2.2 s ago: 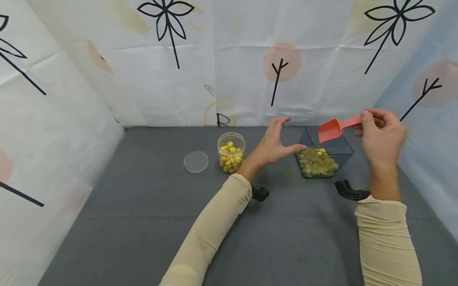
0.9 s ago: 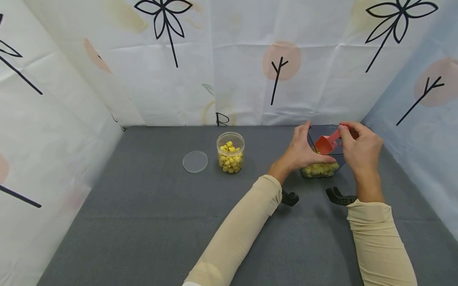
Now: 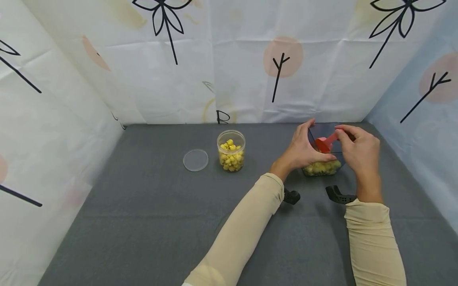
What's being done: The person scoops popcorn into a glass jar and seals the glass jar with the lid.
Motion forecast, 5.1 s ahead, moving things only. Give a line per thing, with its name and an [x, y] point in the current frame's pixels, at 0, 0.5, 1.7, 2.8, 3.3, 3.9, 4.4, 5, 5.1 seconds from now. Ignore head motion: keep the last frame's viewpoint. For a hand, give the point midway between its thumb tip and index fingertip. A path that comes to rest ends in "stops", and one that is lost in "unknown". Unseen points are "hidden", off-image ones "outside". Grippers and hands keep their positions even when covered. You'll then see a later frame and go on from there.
pink plastic scoop: [326, 143] [327, 146] [334, 144] [337, 144] [342, 142] [340, 143] [347, 140] [346, 137] [346, 136]
right hand: [338, 127] [339, 130] [354, 127] [365, 131] [372, 132] [366, 132] [378, 130] [378, 127] [378, 126]

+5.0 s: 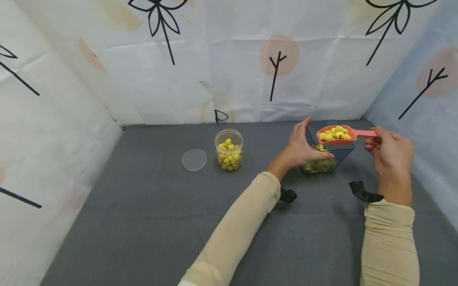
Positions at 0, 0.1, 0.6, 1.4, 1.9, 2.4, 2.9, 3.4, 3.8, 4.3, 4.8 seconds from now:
pink plastic scoop: [343, 134] [343, 134] [339, 127] [314, 118] [292, 116] [271, 117] [258, 123] [255, 126] [251, 129] stops
left hand: [322, 134] [323, 134] [321, 128] [294, 117] [273, 112] [246, 116] [235, 124] [236, 129] [237, 133] stops
right hand: [375, 124] [375, 124] [372, 117] [345, 107] [321, 104] [299, 105] [284, 110] [280, 114] [276, 116] stops

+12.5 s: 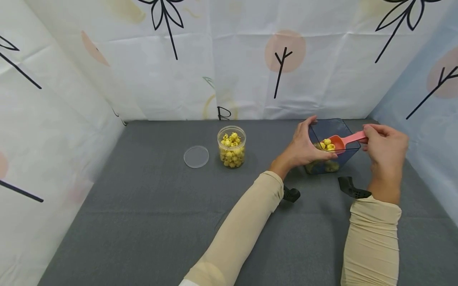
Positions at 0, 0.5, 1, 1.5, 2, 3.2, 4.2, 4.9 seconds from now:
pink plastic scoop: [340, 142] [341, 142] [339, 143] [342, 140] [347, 136] [347, 131] [334, 123] [309, 117]
left hand: [327, 135] [327, 135] [328, 134] [327, 135] [327, 135] [324, 132] [309, 120] [291, 114]
right hand: [364, 124] [365, 125] [363, 127] [371, 128] [382, 127] [384, 122] [371, 111] [343, 104]

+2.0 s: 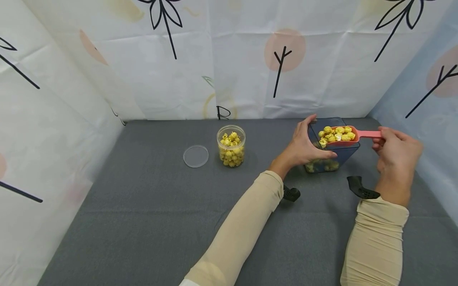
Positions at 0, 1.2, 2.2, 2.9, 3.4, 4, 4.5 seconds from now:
pink plastic scoop: [346, 135] [346, 130] [333, 123] [309, 117] [287, 114] [267, 120] [260, 124]
left hand: [327, 134] [324, 131] [309, 119] [291, 113] [266, 111] [235, 114] [233, 124]
right hand: [381, 126] [383, 121] [370, 110] [343, 104] [318, 100] [295, 105] [287, 109]

